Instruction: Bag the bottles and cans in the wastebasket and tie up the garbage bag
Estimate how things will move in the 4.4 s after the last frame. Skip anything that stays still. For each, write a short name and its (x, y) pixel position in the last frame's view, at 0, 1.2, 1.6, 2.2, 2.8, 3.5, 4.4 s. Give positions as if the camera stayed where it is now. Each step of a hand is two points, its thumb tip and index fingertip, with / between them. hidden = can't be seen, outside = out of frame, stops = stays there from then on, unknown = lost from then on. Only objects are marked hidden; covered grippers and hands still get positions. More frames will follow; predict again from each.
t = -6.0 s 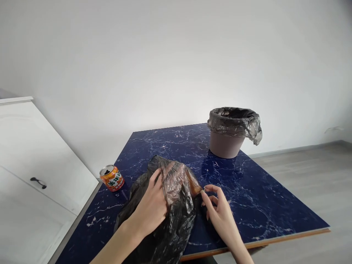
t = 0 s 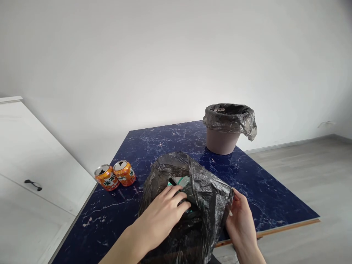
black plastic garbage bag: (187, 205) (187, 210) (181, 220) (183, 224) (183, 224) (183, 220) (192, 217)
clear plastic bottle with teal cap: (180, 185) (182, 199) (135, 200) (67, 202) (87, 188) stops
left hand: (175, 212)/(190, 209) (179, 212)/(181, 198) unknown

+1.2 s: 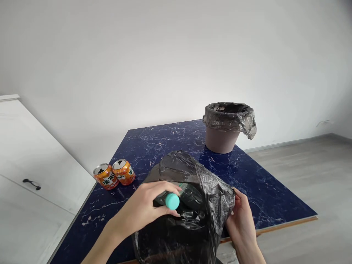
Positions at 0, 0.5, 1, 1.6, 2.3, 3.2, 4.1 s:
black plastic garbage bag: (186, 209) (180, 218) (182, 222) (182, 223) (182, 218) (191, 216) (180, 215)
clear plastic bottle with teal cap: (181, 198) (134, 199) (65, 201) (85, 187) stops
clear plastic bottle with teal cap: hidden (181, 197) hidden hidden hidden hidden (194, 193)
right hand: (231, 188)/(229, 190) (230, 189)/(228, 190) (229, 190)/(228, 192) (229, 190)/(226, 192) (229, 189)/(228, 193) (231, 189)/(227, 188) (212, 195)/(218, 185)

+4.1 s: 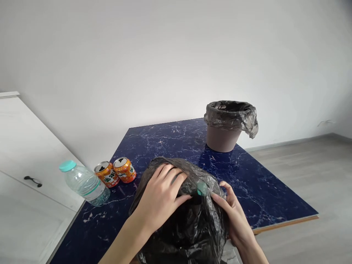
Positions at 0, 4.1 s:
black plastic garbage bag: (181, 213) (199, 220)
clear plastic bottle with teal cap: (195, 191) (106, 180)
left hand: (189, 195)/(188, 177) (176, 216)/(185, 197)
right hand: (214, 194)/(219, 184) (238, 193)/(242, 189)

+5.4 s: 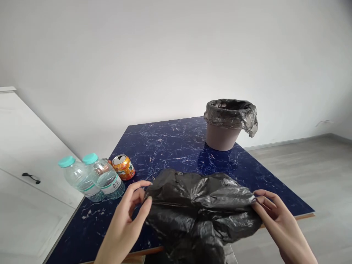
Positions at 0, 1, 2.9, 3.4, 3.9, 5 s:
black plastic garbage bag: (201, 213) (209, 217) (191, 206) (191, 206) (187, 207) (182, 210)
left hand: (150, 196)/(148, 184) (181, 216)/(178, 185) unknown
right hand: (251, 199)/(253, 193) (262, 217)/(264, 201) (206, 189)/(204, 174) (207, 189)/(204, 174) (202, 199)/(200, 176) (198, 221)/(196, 183)

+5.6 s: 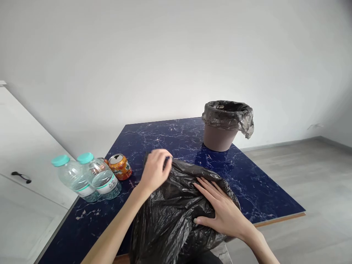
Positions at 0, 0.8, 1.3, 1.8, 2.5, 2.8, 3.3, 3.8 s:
left hand: (171, 159)/(172, 156) (157, 220)/(170, 210) (127, 263)/(151, 232) (133, 235)/(140, 238) (158, 224)/(172, 213) (173, 212)/(175, 194) (178, 208)/(178, 189) (163, 209)/(161, 185)
right hand: (195, 219)/(193, 183) (202, 201)/(197, 180) (222, 236)/(209, 206) (231, 220)/(224, 222) (217, 198)/(223, 210) (216, 195)/(218, 202) (184, 213)/(178, 192) (181, 209)/(180, 187)

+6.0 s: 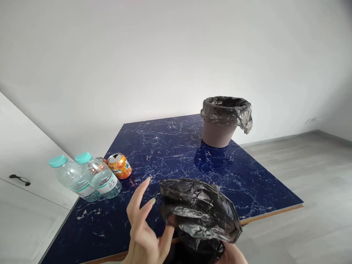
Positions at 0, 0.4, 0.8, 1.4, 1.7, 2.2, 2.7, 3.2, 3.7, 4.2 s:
black plastic garbage bag: (201, 213) (203, 211) (203, 209) (197, 210) (198, 210) (193, 204) (181, 184) (172, 181) (172, 185) (174, 185)
mauve wastebasket with black liner: (222, 122) (222, 122) (222, 122) (222, 122) (222, 122) (222, 122) (222, 122) (220, 123) (231, 136) (233, 135)
left hand: (164, 209)/(153, 198) (176, 180)/(174, 166) (201, 221)/(207, 192) (200, 224)/(207, 188) (202, 220)/(206, 185) (189, 225)/(191, 193) (171, 210)/(169, 184) (170, 212)/(175, 195) (169, 214)/(174, 201) (149, 198)/(150, 190)

